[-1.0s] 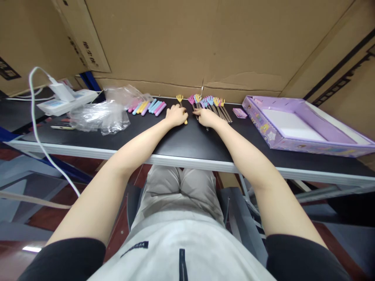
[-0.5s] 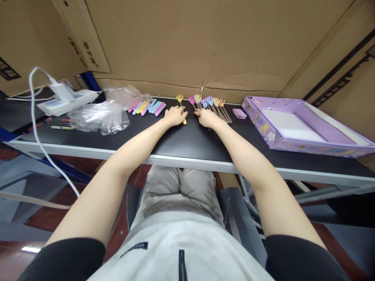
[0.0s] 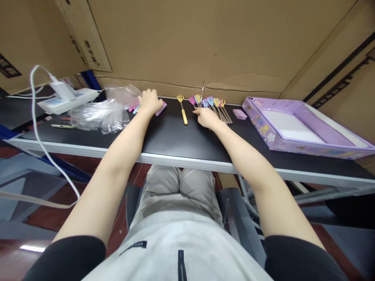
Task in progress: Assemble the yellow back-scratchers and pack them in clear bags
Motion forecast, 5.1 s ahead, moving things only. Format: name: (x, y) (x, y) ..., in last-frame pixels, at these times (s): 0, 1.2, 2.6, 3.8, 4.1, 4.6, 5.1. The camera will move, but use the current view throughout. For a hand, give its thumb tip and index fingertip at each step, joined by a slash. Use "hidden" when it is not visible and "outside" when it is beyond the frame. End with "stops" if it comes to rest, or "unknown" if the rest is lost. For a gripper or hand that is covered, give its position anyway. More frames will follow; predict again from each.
long clear plastic bag: hidden hidden (189, 105) (195, 103) (194, 105) (198, 118) (194, 117)
left hand: (161, 101)/(157, 93) (125, 91)/(121, 86) (165, 114)/(180, 106) (165, 105)/(165, 106) (168, 111)/(164, 110) (169, 122)/(166, 119) (178, 119)/(165, 117)
right hand: (200, 116)/(191, 112) (199, 117)/(191, 114) (208, 105)/(199, 105) (230, 99)/(226, 100) (227, 100)/(224, 101) (205, 110)/(204, 102) (191, 127)/(187, 112)

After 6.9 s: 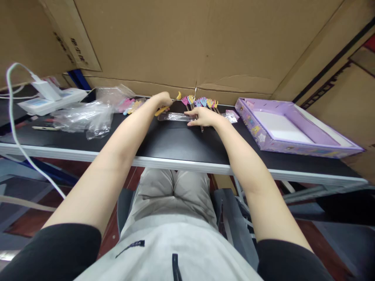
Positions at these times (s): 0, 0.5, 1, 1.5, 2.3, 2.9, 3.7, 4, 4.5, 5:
yellow back-scratcher: (168, 105) (152, 89) (139, 105) (141, 106) (144, 110) (147, 114) (150, 114) (150, 112) (148, 113) (147, 114)
left hand: (173, 110)/(172, 108) (148, 91)/(146, 93) (134, 108)/(129, 109) (140, 111)/(133, 111) (142, 114)/(136, 113) (144, 117)/(139, 117) (150, 119)/(143, 118) (150, 115)/(144, 116) (146, 116)/(139, 118) (146, 117)/(136, 118)
right hand: (187, 128)/(182, 114) (189, 123)/(183, 111) (188, 121)/(183, 108) (188, 122)/(184, 109) (185, 122)/(181, 110) (179, 124)/(175, 113) (174, 114)/(171, 113) (175, 114)/(171, 112) (177, 114)/(171, 108) (179, 115)/(173, 115)

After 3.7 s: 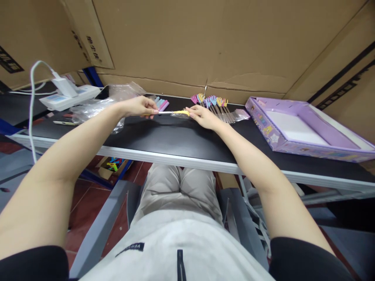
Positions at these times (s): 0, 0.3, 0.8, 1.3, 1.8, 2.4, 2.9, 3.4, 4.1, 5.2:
yellow back-scratcher: (162, 112) (163, 110) (161, 111) (159, 112) (161, 114) (157, 112) (157, 112) (157, 110) (161, 110) (178, 112)
long clear plastic bag: (209, 115) (209, 115) (210, 114) (211, 114) (213, 122) (212, 124) (212, 125) (211, 125) (209, 127) (213, 101)
left hand: (161, 117)/(155, 116) (162, 113)/(156, 114) (158, 114)/(151, 116) (158, 115)/(148, 116) (159, 119)/(150, 118) (156, 114)/(149, 115) (156, 114)/(150, 115) (153, 112)/(150, 113) (158, 111)/(156, 113) (184, 111)/(180, 111)
right hand: (185, 113)/(181, 112) (186, 113)/(181, 111) (188, 112)/(181, 106) (190, 114)/(183, 113) (187, 118)/(179, 115) (189, 117)/(181, 118) (185, 119)/(184, 120) (186, 116)/(179, 117) (186, 116)/(182, 112) (184, 107)/(178, 111)

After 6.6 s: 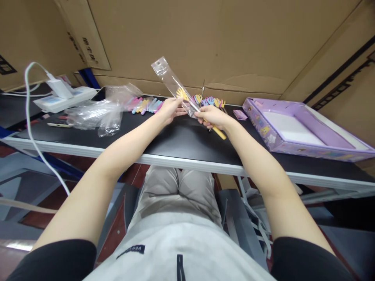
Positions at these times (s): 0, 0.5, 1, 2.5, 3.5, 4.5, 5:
yellow back-scratcher: (199, 112) (191, 113) (184, 106) (178, 102) (176, 101) (174, 101) (189, 113)
long clear plastic bag: (176, 87) (169, 94) (168, 99) (174, 103) (171, 100) (170, 99) (187, 108)
left hand: (188, 92)/(186, 98) (181, 91)/(177, 96) (177, 98)/(177, 99) (179, 99)/(182, 101) (181, 94)/(181, 100) (178, 98)/(176, 100) (190, 114)/(194, 111)
right hand: (193, 116)/(198, 115) (189, 118)/(193, 116) (194, 115)/(199, 115) (188, 116)/(190, 112) (190, 115)/(194, 116) (193, 104)/(194, 108) (184, 114)/(181, 111)

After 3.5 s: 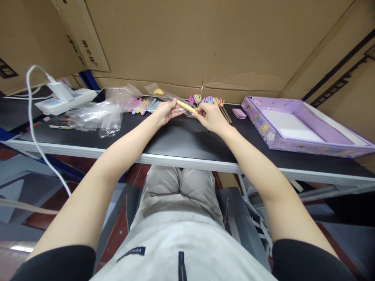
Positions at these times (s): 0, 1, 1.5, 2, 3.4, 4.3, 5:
yellow back-scratcher: (175, 101) (173, 101) (188, 113) (189, 117) (184, 117) stops
long clear plastic bag: (171, 100) (169, 99) (186, 108) (187, 114) (184, 116) stops
left hand: (180, 94)/(180, 100) (177, 99)/(176, 100) (190, 114)/(193, 111) (186, 117)/(194, 112) (182, 119)/(185, 112) (178, 121)/(180, 118) (183, 123)/(185, 124)
right hand: (189, 115)/(194, 116) (192, 104)/(193, 107) (184, 113)/(180, 111) (184, 118)/(180, 114) (182, 132)/(177, 127) (185, 134)/(179, 134) (191, 128)/(182, 131)

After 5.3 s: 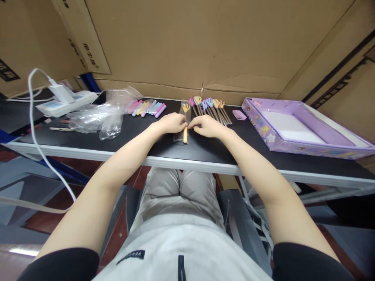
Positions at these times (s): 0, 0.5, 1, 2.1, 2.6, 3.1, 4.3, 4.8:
yellow back-scratcher: (186, 123) (185, 126) (183, 128) (177, 129) stops
long clear plastic bag: (183, 121) (182, 124) (180, 125) (176, 126) stops
left hand: (185, 127)/(183, 126) (179, 107)/(180, 106) (183, 104)/(183, 100) (178, 102)/(181, 94) (175, 107)/(179, 96) (173, 104)/(174, 102) stops
right hand: (194, 128)/(184, 132) (191, 128)/(179, 130) (190, 134)/(178, 132) (183, 139)/(174, 135) (180, 141)/(171, 136) (228, 101)/(227, 101) (237, 120)/(241, 120) (239, 113)/(241, 114)

